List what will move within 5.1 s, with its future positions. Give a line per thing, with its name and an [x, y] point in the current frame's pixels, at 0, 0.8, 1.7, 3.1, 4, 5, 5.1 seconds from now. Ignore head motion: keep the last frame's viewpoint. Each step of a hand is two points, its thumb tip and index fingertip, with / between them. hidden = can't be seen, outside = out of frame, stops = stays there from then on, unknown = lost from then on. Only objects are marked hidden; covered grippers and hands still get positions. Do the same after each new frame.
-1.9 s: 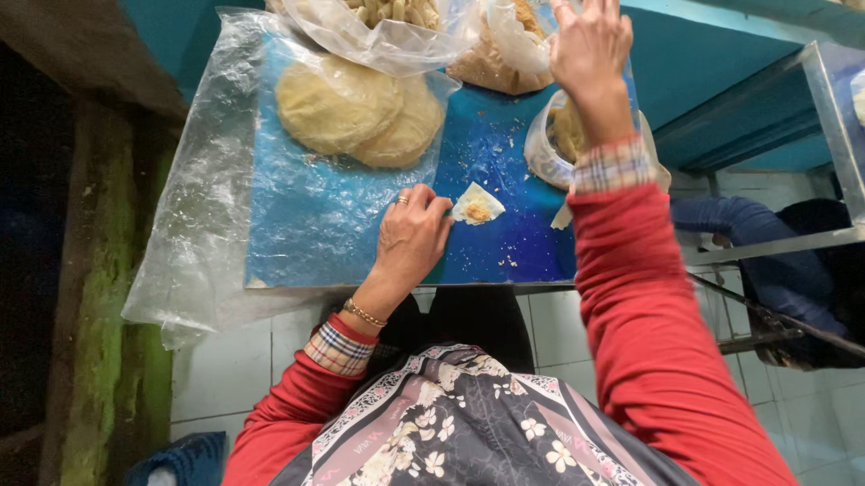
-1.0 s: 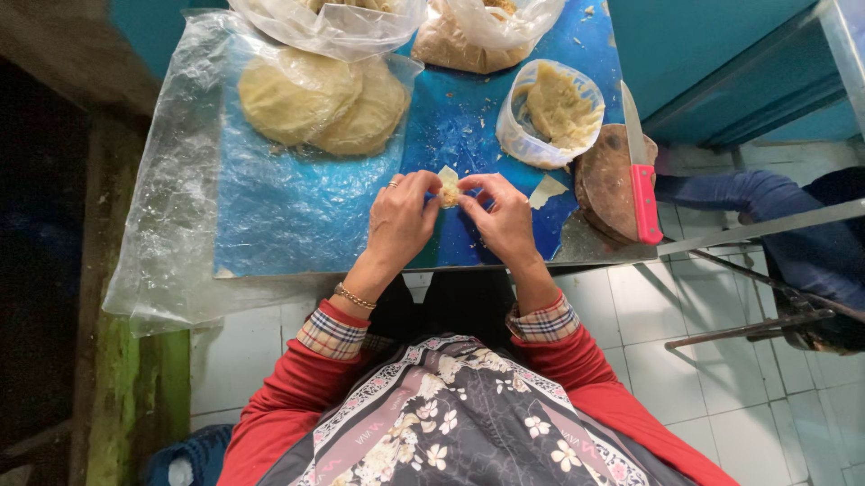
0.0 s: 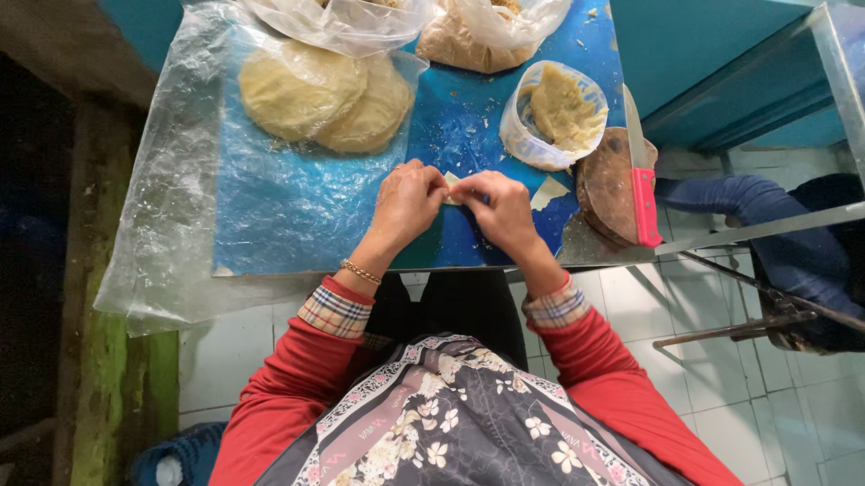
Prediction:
plastic-lined tub of yellow paste: [556, 115] [556, 115] [556, 115] [556, 115] [556, 115] [580, 65] [578, 66]
small torn pastry scrap: [549, 192] [549, 192] [549, 192] hidden hidden [548, 112] [548, 110]
left hand: [443, 190]/[439, 189] [446, 197]/[439, 198] [448, 198]/[445, 197] [435, 295]/[437, 278] [419, 154]/[428, 140] [414, 169]/[412, 149] [385, 227]/[373, 183]
right hand: [458, 197]/[457, 189] [453, 211]/[459, 198] [457, 203]/[461, 193] outside [553, 157]/[556, 150] [557, 101]/[541, 88] [535, 139]/[523, 128]

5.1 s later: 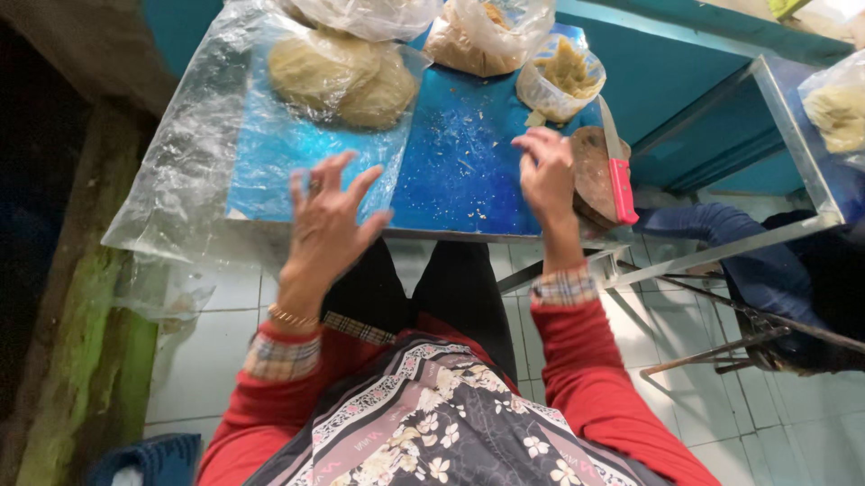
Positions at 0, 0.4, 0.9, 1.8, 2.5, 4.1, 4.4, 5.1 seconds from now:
large clear plastic bag: [259, 142] [259, 142] [255, 147] [237, 156] [242, 147] [226, 203] [218, 172] [218, 172]
stack of round pastry wrappers: [322, 72] [322, 72] [322, 72] [322, 72] [324, 78] [265, 94] [312, 87] [375, 77]
left hand: [383, 218]/[374, 174] [379, 217]/[386, 209] [213, 248]/[205, 242] [284, 111]/[286, 110] [321, 61]/[318, 36] [143, 46]/[155, 49] unknown
right hand: [524, 149]/[513, 139] [383, 266]/[397, 222] [490, 262]/[493, 244] [486, 273]/[482, 264] [473, 283]/[467, 274] [251, 143]/[236, 97] [385, 189]/[383, 171] [451, 172]/[466, 121]

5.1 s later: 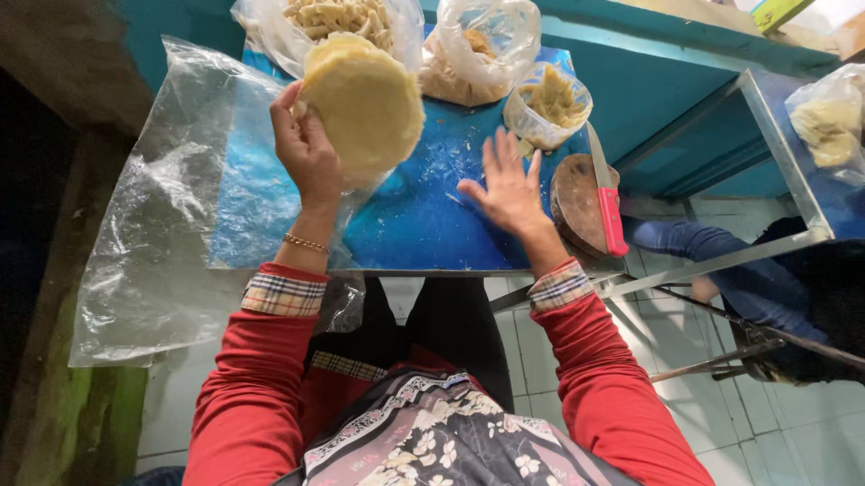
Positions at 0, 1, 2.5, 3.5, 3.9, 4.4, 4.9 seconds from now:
plastic-lined tub of yellow paste: [549, 105] [549, 105] [549, 105] [549, 105] [564, 92] [566, 85] [566, 85]
red-handled knife: [607, 189] [607, 189] [607, 189] [607, 189] [607, 196] [607, 203] [567, 197]
round wooden cutting board: [585, 204] [585, 204] [585, 204] [585, 204] [585, 204] [585, 211] [546, 205]
stack of round pastry wrappers: [359, 111] [466, 92] [445, 163] [443, 138] stops
left hand: [310, 96]/[302, 67] [447, 138]/[462, 126] [427, 165]/[426, 163] [428, 177]/[428, 166] [431, 179]/[431, 169] [429, 175]/[427, 169] [426, 174]/[425, 168]
right hand: [441, 194]/[455, 142] [479, 146]/[484, 116] [514, 195]/[512, 187] [536, 146]/[548, 130] [585, 122]/[583, 104] [579, 215]/[623, 202] [547, 210]/[583, 191]

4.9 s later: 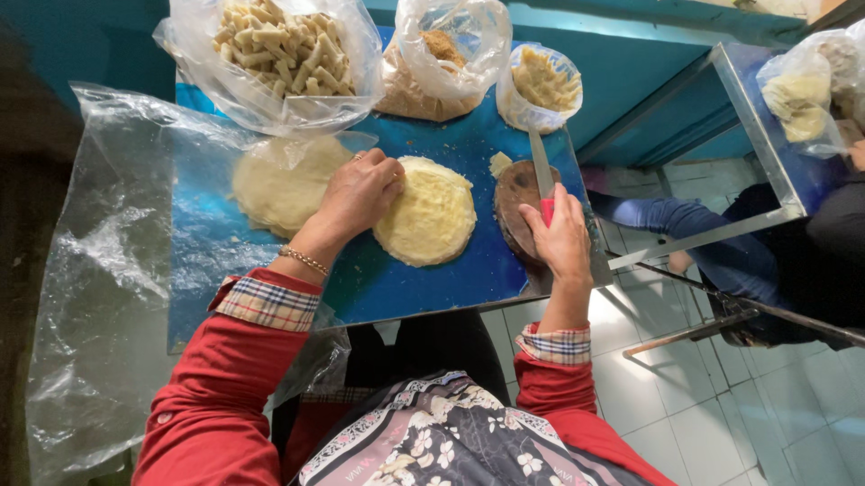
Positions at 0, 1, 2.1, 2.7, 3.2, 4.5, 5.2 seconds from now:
red-handled knife: [547, 198] [578, 217] stops
thin bunch of pastry wrappers: hidden hidden [432, 193] [430, 222] [419, 246] [425, 203] [451, 189]
left hand: [399, 185]/[398, 179] [399, 183]/[396, 179] [427, 180]/[430, 176] [433, 200]/[427, 181] [425, 205]/[433, 193] [415, 180]/[430, 172] [415, 168]/[426, 178]
right hand: [527, 208]/[561, 184] [456, 211]/[454, 189] [452, 183]/[456, 161] [446, 202]/[453, 195] [447, 217]/[455, 208] [590, 161]/[556, 139] [488, 157]/[482, 154]

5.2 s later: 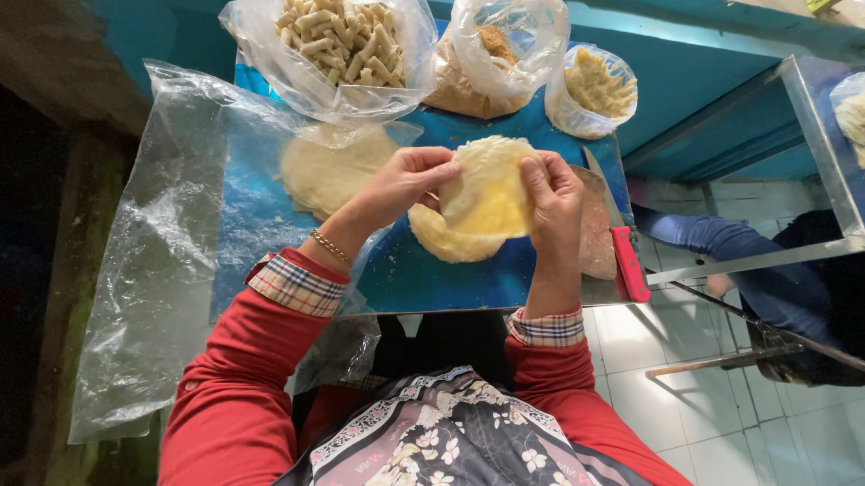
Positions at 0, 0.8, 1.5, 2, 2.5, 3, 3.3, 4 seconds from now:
thin round pastry wrapper: hidden hidden hidden hidden hidden [543, 198] [558, 199] [570, 218]
thin bunch of pastry wrappers: [488, 188] [471, 167] [471, 176] [475, 174] [480, 196] [467, 189] [459, 194] [448, 192]
left hand: [454, 164]/[464, 175] [458, 202]/[461, 177] [465, 204]/[474, 174] [462, 199]/[476, 172] [459, 203]/[482, 187] [457, 173]/[469, 171] [446, 169]/[457, 165] [455, 182]/[466, 172]
right hand: [529, 159]/[523, 155] [461, 199]/[468, 192] [473, 209]/[475, 202] [475, 204]/[481, 195] [504, 183]/[495, 173] [564, 175]/[568, 176] [581, 182]/[586, 189] [591, 199]/[614, 191]

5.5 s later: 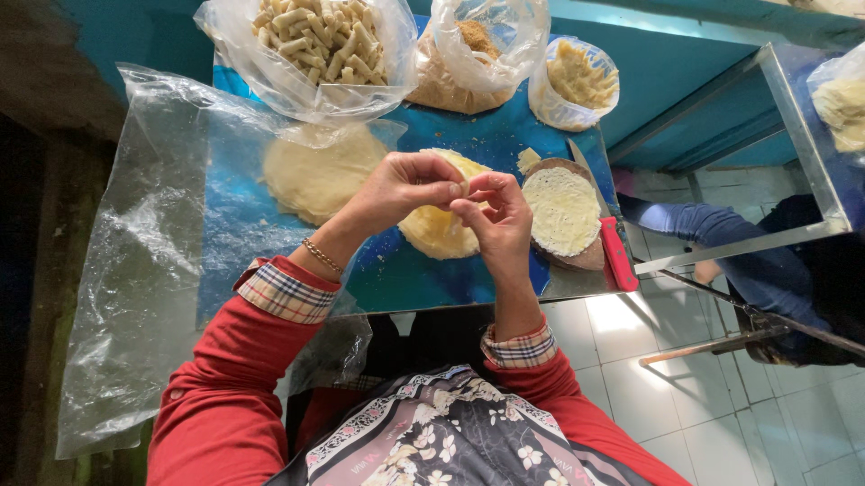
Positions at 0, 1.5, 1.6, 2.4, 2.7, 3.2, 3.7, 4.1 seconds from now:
thin round pastry wrapper: hidden [466, 198] [474, 190] [563, 179] [564, 171] [563, 205] stops
thin bunch of pastry wrappers: [446, 200] [441, 211] [435, 203] [411, 173] stops
left hand: [453, 188]/[460, 186] [458, 172]/[463, 174] [448, 159]/[444, 168] [410, 131]/[410, 144] [412, 134]/[410, 146] stops
right hand: [463, 197]/[472, 186] [484, 175]/[476, 181] [498, 171]/[493, 177] [603, 144]/[600, 148] [612, 137]/[612, 141] [603, 177]/[605, 180] [597, 196]/[609, 193] [599, 198]/[605, 194]

